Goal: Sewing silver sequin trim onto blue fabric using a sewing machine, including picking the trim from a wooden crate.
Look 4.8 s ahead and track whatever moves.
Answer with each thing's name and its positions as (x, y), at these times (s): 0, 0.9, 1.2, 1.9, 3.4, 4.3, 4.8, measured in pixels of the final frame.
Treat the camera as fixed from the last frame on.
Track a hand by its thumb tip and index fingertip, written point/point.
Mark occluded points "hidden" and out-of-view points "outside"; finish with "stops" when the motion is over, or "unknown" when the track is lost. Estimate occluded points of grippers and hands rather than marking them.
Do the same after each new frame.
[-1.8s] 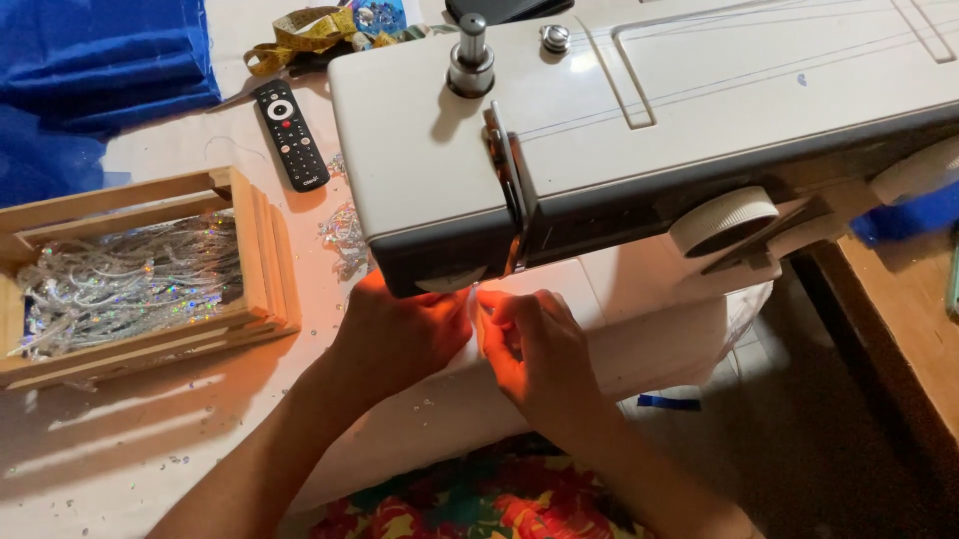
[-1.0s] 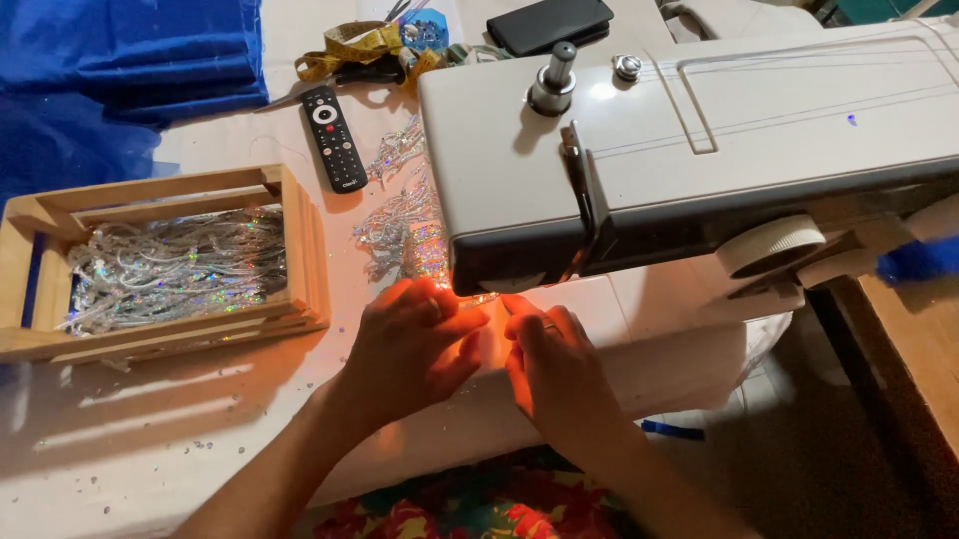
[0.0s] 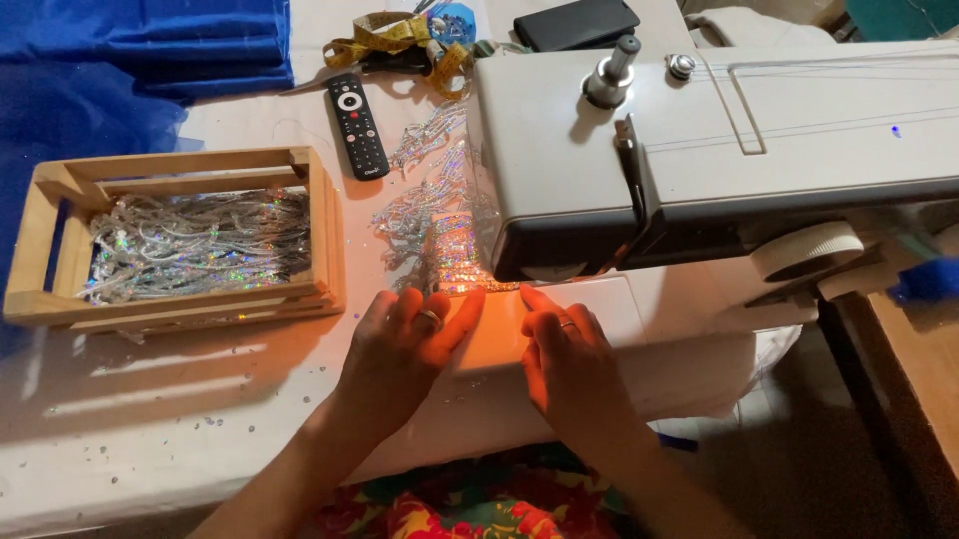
silver sequin strand: hidden hidden hidden (267, 220) hidden hidden (409, 447)
left hand: (430, 321)/(480, 294) (214, 281)/(227, 251) (197, 232)/(238, 207) (266, 235)/(271, 227) unknown
right hand: (539, 348)/(536, 333) (537, 345)/(536, 316) (559, 352)/(532, 299) (554, 347)/(541, 318) (547, 355)/(530, 323) (565, 364)/(563, 352) (456, 470)/(467, 441)

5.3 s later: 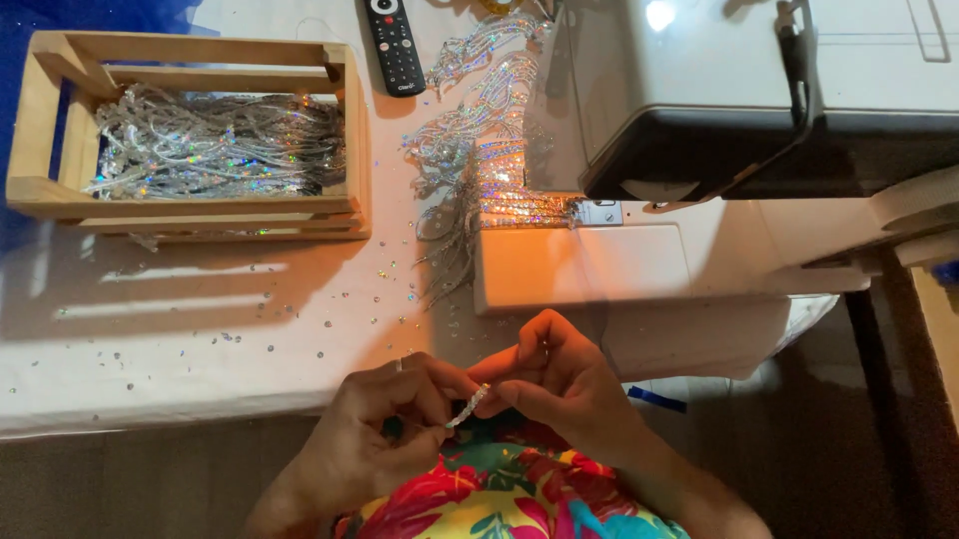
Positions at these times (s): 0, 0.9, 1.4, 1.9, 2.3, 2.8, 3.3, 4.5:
silver sequin strand: (468, 406) (443, 387) (448, 388) (454, 386) (453, 389) (454, 393) hidden hidden
left hand: (438, 431)/(434, 441) (473, 399)/(471, 391) (475, 394)/(476, 392) (465, 385)/(467, 385) (478, 390)/(478, 385) (479, 397)/(482, 391) (484, 404)/(473, 402) (480, 381)/(456, 393)
right hand: (505, 385)/(529, 363) (506, 386)/(545, 358) (503, 389)/(545, 366) (503, 387)/(541, 378) (505, 393)/(553, 369) (508, 399)/(554, 369) (501, 398)/(539, 372) (491, 381)/(505, 368)

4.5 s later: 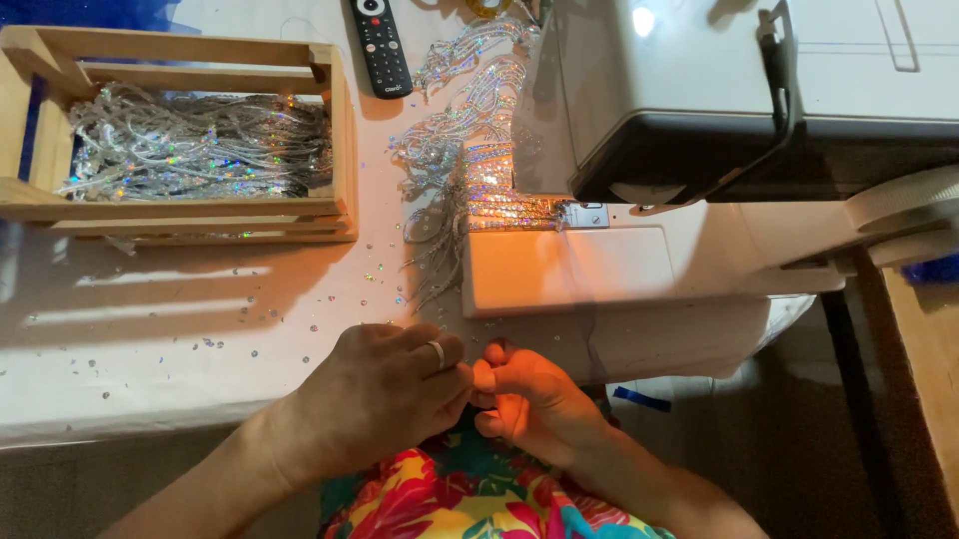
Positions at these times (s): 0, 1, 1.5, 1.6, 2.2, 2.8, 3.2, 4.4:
sheer fabric strip with silver sequin fringe: (482, 159) (482, 159) (482, 159) (482, 159) (482, 159) (482, 159) (482, 159) (492, 142)
left hand: (472, 376)/(448, 389) (572, 234)/(544, 246) (575, 215)/(553, 237) (574, 216)/(551, 238) (562, 211)/(541, 239) (562, 213)/(549, 235) (550, 221)/(530, 249) (540, 224)/(556, 241)
right hand: (482, 378)/(495, 364) (607, 289)/(649, 263) (595, 269)/(635, 260) (596, 266)/(631, 260) (578, 271)/(612, 258) (584, 272)/(612, 249) (586, 282)/(612, 264) (583, 299)/(598, 284)

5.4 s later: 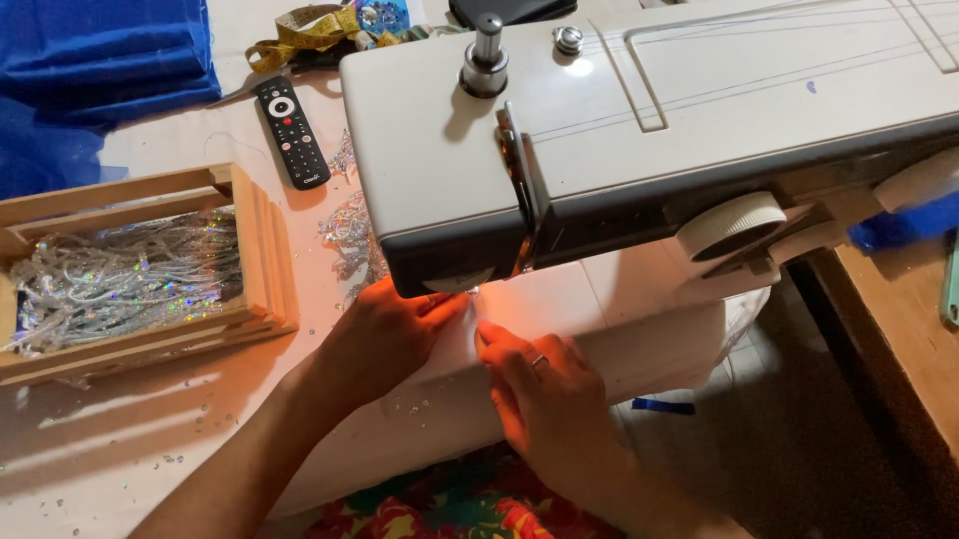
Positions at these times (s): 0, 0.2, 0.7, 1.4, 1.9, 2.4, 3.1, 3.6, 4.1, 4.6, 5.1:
left hand: (408, 307)/(448, 310) (415, 304)/(453, 305) (417, 303)/(455, 302) (420, 296)/(426, 313) (407, 290)/(422, 318) (412, 293)/(428, 316) (436, 346)/(456, 318) (412, 337)/(436, 322) (385, 336)/(426, 314) (419, 353)/(454, 331) (476, 356)/(484, 317)
right hand: (504, 381)/(484, 345) (505, 379)/(484, 337) (465, 384)/(480, 351) (434, 413)/(473, 346) (434, 409)/(471, 347) (433, 411)/(470, 346) (432, 395)/(466, 346) (434, 399)/(473, 349) (434, 400)/(471, 346) (431, 394)/(471, 341) (465, 410)/(494, 360)

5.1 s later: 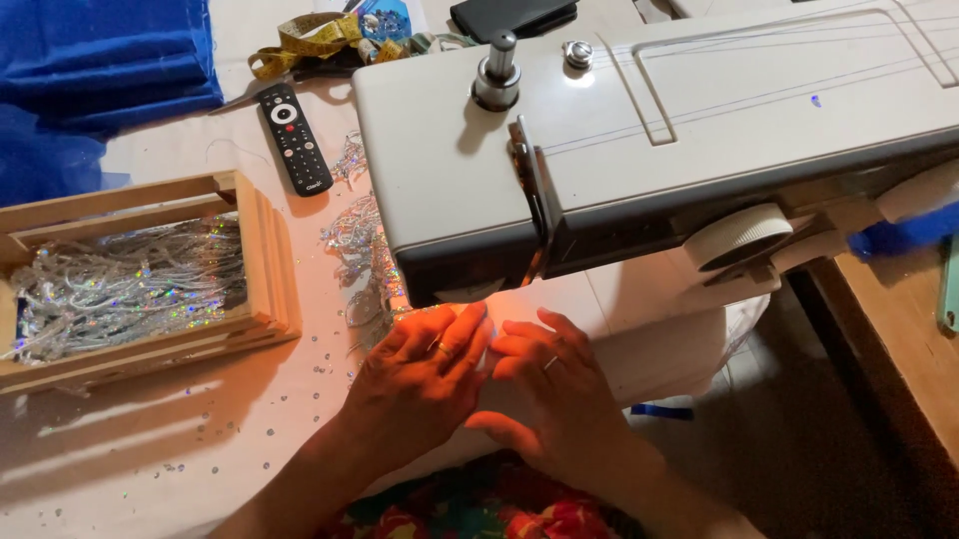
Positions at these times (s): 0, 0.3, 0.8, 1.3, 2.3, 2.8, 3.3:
silver sequin strand: hidden (428, 305) (437, 306) (439, 304) (457, 303) (450, 303) (438, 302)
left hand: (480, 364)/(489, 325) (493, 373)/(495, 323) (417, 313)/(393, 326) (408, 315)/(391, 320) (439, 315)/(428, 322) (418, 312)/(410, 325) (436, 323)/(412, 308)
right hand: (469, 418)/(498, 368) (469, 404)/(497, 340) (463, 396)/(501, 345) (458, 395)/(495, 346) (455, 393)/(482, 334) (450, 393)/(487, 344) (453, 392)/(487, 342)

